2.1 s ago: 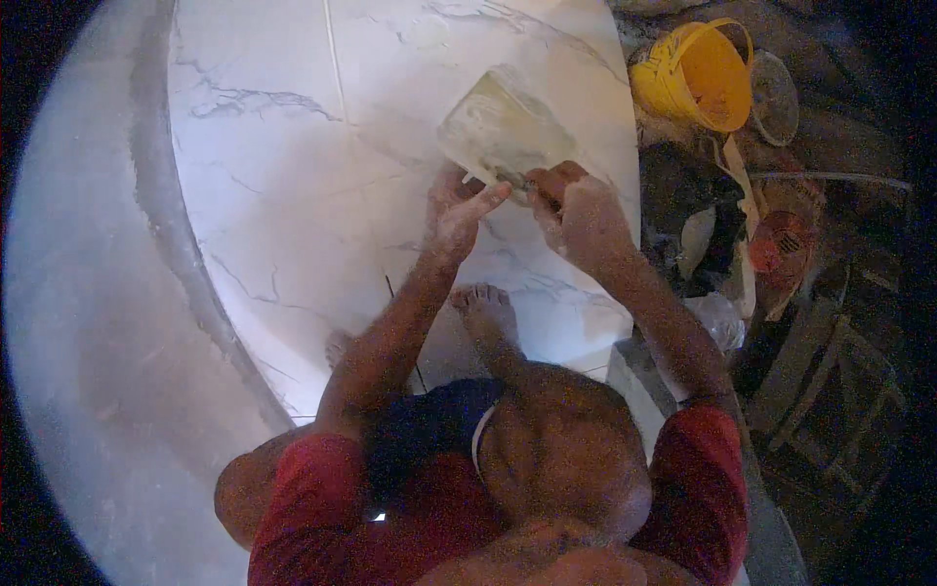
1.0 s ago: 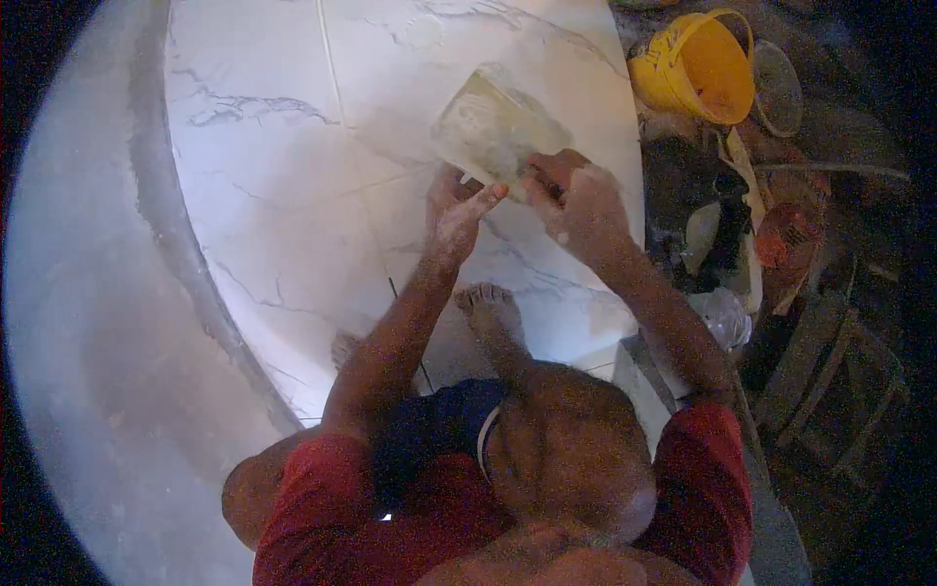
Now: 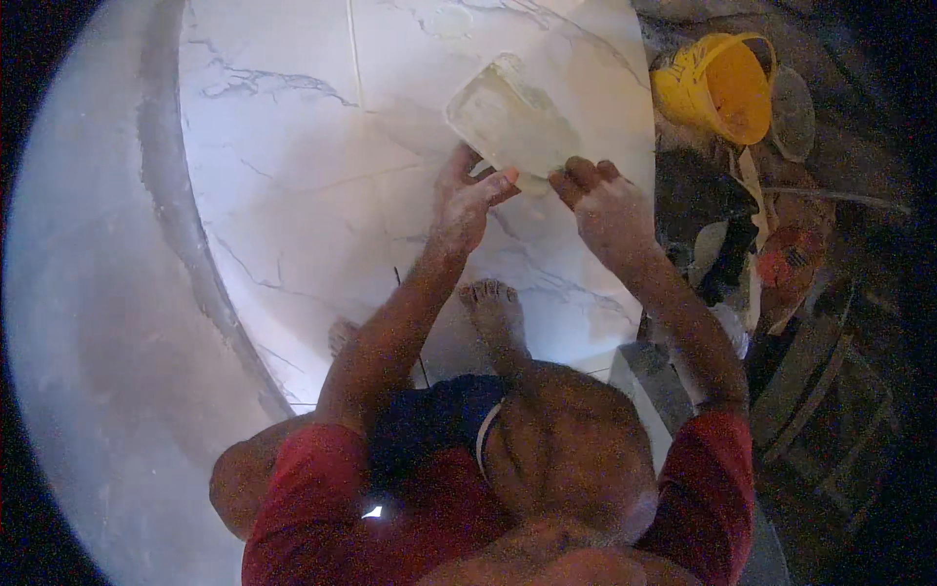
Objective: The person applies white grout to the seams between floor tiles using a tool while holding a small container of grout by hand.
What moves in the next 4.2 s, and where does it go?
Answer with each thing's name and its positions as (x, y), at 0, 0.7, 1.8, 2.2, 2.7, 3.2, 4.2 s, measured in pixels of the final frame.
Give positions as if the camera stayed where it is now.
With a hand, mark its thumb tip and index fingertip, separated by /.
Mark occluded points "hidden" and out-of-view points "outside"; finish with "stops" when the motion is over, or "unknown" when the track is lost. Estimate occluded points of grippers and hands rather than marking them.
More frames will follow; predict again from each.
small putty knife with dark handle: (553, 174) (552, 179) (540, 166) (566, 177) (598, 192) (569, 188) (568, 196)
right hand: (572, 200)/(564, 183) (575, 178)/(570, 170) (553, 184)/(553, 170) (592, 209)/(570, 179) (623, 224)/(606, 196) (593, 194)/(580, 197) (592, 214)/(578, 194)

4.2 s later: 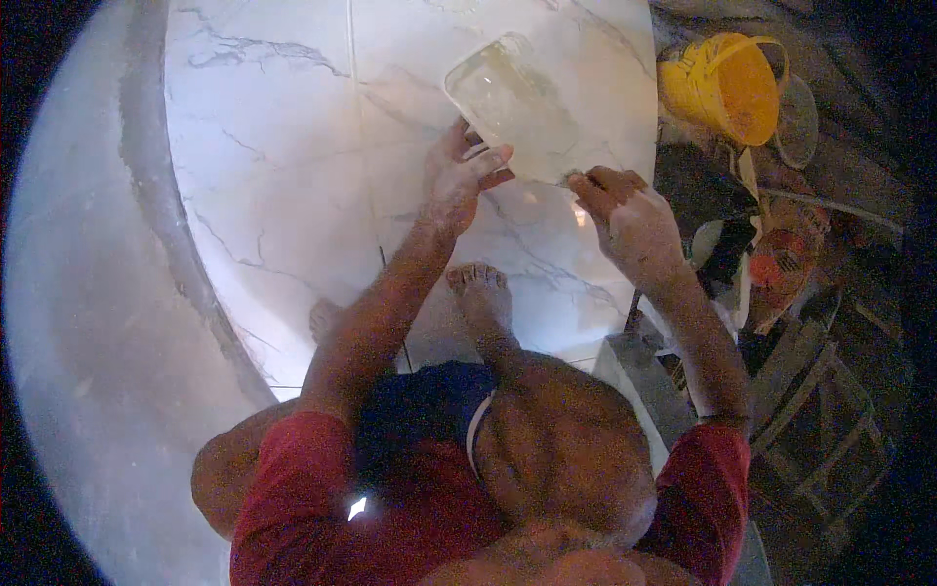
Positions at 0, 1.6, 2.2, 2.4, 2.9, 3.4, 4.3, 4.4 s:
small putty knife with dark handle: (570, 179) (552, 153) (548, 152) (551, 122) (551, 147) (567, 156) (558, 141) (547, 153)
right hand: (594, 199)/(580, 178) (572, 179)/(564, 162) (576, 174)/(561, 157) (582, 157)/(561, 136) (576, 169)/(563, 152) (597, 171)/(583, 159) (577, 160)/(569, 144) (570, 165)/(562, 149)

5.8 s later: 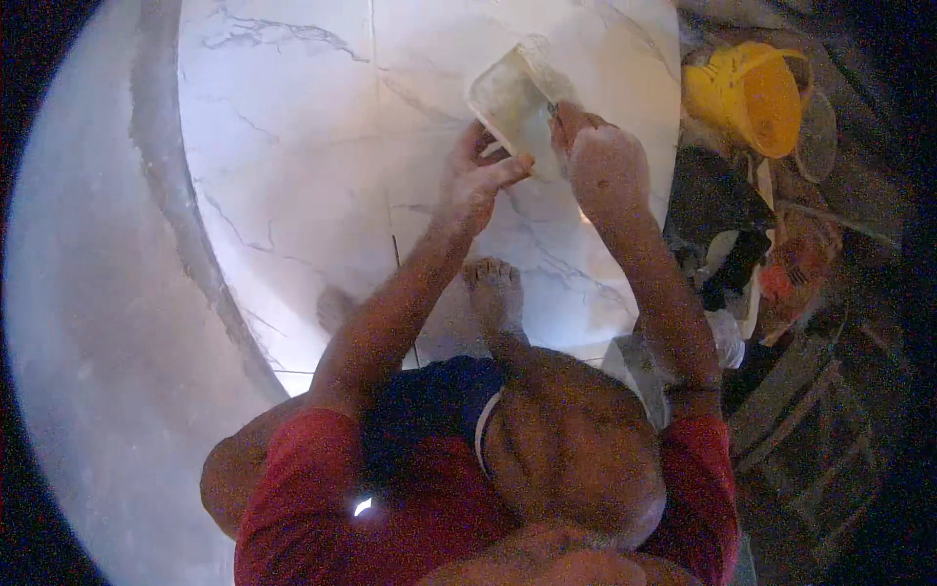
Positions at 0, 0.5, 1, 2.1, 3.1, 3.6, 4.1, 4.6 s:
translucent rectangular plastic grout container: (524, 105) (502, 114) (412, 123) (269, 259) (279, 301) (298, 280) (316, 278) (311, 272)
small putty knife with dark handle: (552, 108) (545, 139) (458, 151) (313, 290) (297, 327) (325, 311) (317, 290) (313, 298)
left hand: (530, 159)/(509, 118) (514, 165)/(488, 128) (432, 172)/(407, 138) (265, 311)/(278, 238) (271, 348)/(277, 268) (290, 336)/(297, 270) (321, 339)/(317, 276) (336, 335)/(326, 280)
right hand: (556, 134)/(569, 128) (545, 151)/(556, 143) (456, 158)/(478, 146) (320, 295)/(309, 272) (304, 337)/(301, 319) (341, 323)/(342, 309) (315, 299)/(318, 271) (310, 316)/(323, 293)

